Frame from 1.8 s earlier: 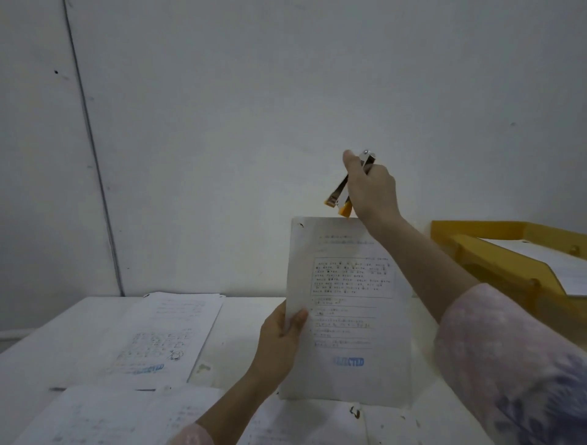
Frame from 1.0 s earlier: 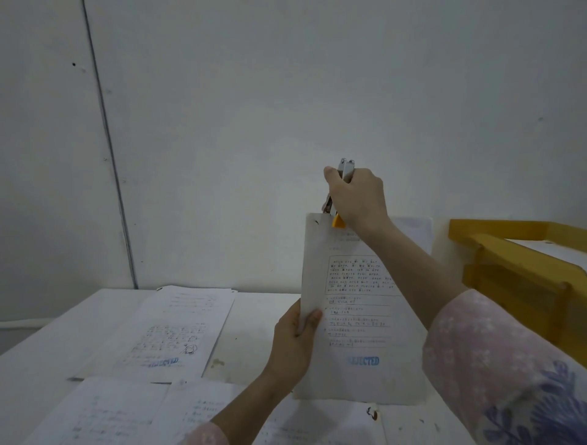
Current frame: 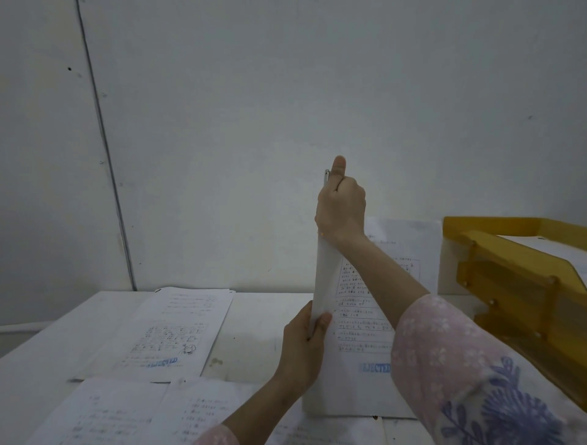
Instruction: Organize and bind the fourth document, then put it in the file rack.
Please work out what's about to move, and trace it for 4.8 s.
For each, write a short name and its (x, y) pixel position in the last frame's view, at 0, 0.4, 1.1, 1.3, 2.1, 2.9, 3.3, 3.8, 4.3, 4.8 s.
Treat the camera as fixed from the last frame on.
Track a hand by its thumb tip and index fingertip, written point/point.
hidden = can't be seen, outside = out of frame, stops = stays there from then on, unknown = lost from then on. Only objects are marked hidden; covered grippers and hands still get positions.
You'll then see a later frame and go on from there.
grey and orange stapler: (327, 184) (327, 179) (414, 221) (422, 276) hidden hidden hidden (415, 369) stops
stamped paper document with boxed text: (372, 317) (368, 311) (348, 308) (331, 305) (332, 302) (358, 292) (537, 336) outside outside outside
left hand: (328, 307)/(336, 302) (326, 304)/(334, 300) (304, 302)/(310, 295) (286, 299)/(292, 293) (285, 296)/(290, 289) (314, 307)/(317, 294) (443, 336)/(450, 314) outside outside outside
right hand: (341, 155)/(327, 201) (339, 151)/(316, 196) (429, 186)/(414, 200) (413, 253)/(415, 268) (374, 323)/(364, 312) (401, 331)/(404, 314) outside unknown

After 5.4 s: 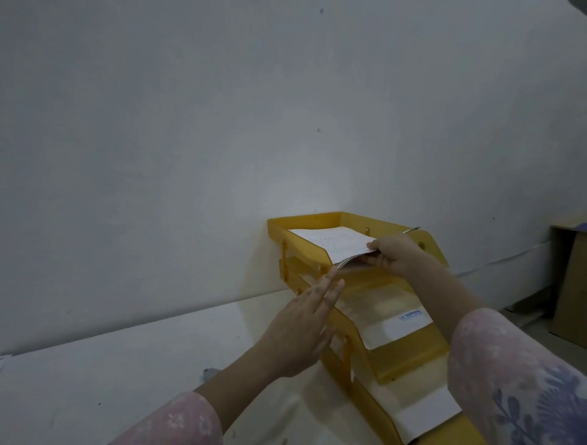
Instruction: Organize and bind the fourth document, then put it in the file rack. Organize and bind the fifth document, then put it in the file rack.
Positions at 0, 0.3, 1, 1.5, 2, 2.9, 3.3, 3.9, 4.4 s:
stamped paper document with boxed text: (341, 242) (340, 244) (347, 246) (345, 257) stops
paper document with blue corner stamp: outside outside outside outside outside outside outside (19, 409) (70, 368)
left hand: (341, 325)/(344, 277) (338, 324)/(344, 279) (329, 333)/(331, 286) (171, 388)/(173, 333) outside outside outside outside outside/(8, 351)
right hand: (366, 249)/(368, 248) (359, 248)/(371, 248) (355, 252)/(368, 254) (274, 279)/(273, 270) (133, 444)/(127, 427) outside outside/(161, 441) (127, 359)/(123, 347) (140, 354)/(144, 348)

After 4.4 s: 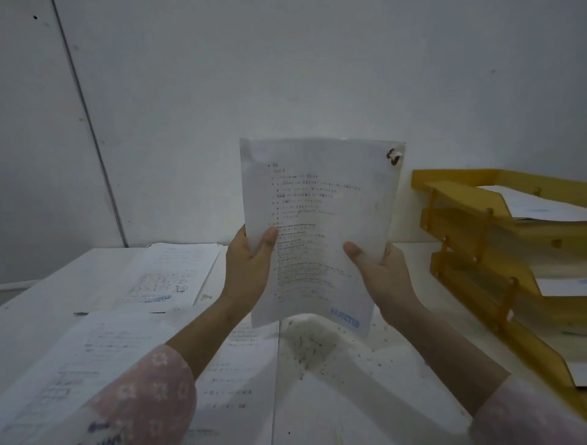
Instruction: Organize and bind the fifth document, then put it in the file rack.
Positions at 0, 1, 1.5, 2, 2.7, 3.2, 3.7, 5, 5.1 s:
grey and orange stapler: hidden hidden hidden (444, 162) (315, 129) (295, 145) (290, 142) (335, 118) (364, 120)
paper document with blue corner stamp: (317, 234) (319, 242) (316, 242) (324, 243) (335, 251) (338, 253) (338, 254) (335, 250) (333, 250)
left hand: (273, 227)/(273, 221) (277, 246)/(285, 245) (276, 248)/(283, 244) (283, 250)/(291, 244) (293, 253)/(305, 254) (296, 253)/(306, 255) (297, 255)/(307, 256) (295, 253)/(306, 253) (292, 252)/(303, 252)
right hand: (347, 240)/(347, 239) (359, 291)/(347, 256) (365, 287)/(367, 288) (424, 143)/(429, 154) (305, 99)/(317, 135) (287, 103)/(293, 154) (298, 107)/(291, 157) (358, 68)/(330, 115) (391, 62)/(366, 106)

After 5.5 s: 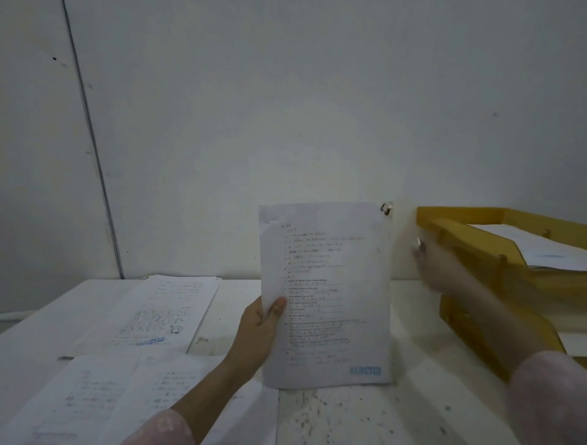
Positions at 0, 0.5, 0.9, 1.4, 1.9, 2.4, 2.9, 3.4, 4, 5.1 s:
grey and orange stapler: (421, 250) (399, 347) hidden hidden hidden (394, 347) stops
paper document with blue corner stamp: (327, 295) (331, 297) (333, 294) (332, 291) (398, 295) outside hidden hidden outside outside
left hand: (283, 296)/(293, 292) (287, 298)/(296, 293) (288, 293)/(298, 290) (291, 293)/(299, 291) (345, 284)/(352, 278) (505, 346)/(515, 332) unknown
right hand: (415, 243)/(416, 256) (387, 313)/(376, 323) (368, 327)/(365, 309) (364, 333)/(360, 318) (464, 364)/(472, 350) outside unknown

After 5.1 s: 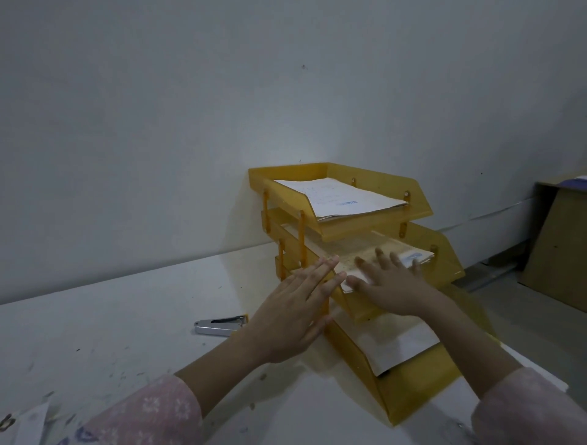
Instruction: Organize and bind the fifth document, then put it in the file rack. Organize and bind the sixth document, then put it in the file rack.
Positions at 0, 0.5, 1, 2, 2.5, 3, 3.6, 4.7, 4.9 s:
paper document with blue corner stamp: (371, 254) (361, 270) stops
paper document with rust-stained corners: (20, 428) (20, 428) (20, 428) (20, 428) outside outside (49, 308) (115, 283) (119, 277)
left hand: (336, 312)/(343, 269) (326, 320)/(332, 274) (163, 358)/(169, 328) outside outside outside outside outside outside
right hand: (347, 276)/(357, 252) (369, 248)/(363, 244) (240, 286)/(229, 296) outside outside outside/(39, 441) outside (85, 336)/(98, 324) (93, 336)/(104, 326)

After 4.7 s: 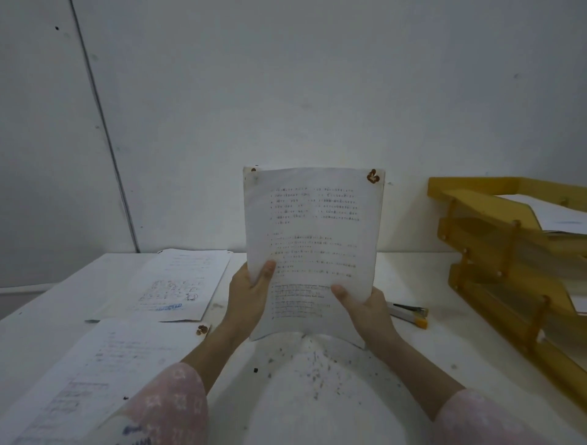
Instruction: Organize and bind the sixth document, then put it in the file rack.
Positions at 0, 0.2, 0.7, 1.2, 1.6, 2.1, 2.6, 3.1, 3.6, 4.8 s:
grey and orange stapler: (406, 314) (406, 314) (406, 314) (406, 314) (406, 314) (406, 314) (392, 304) (443, 171) (303, 125) (290, 132)
left hand: (273, 259)/(278, 257) (275, 258)/(280, 259) (279, 267)/(284, 268) (260, 166)/(267, 180) (258, 163)/(260, 167) (264, 220)/(273, 222) (261, 220)/(270, 222) stops
right hand: (334, 280)/(339, 275) (337, 282)/(340, 278) (341, 288)/(340, 282) (338, 290)/(337, 286) (338, 291)/(336, 286) (333, 300)/(335, 288) (379, 297)/(396, 299) (427, 168)/(431, 176) (295, 95)/(299, 133) (289, 98)/(294, 133)

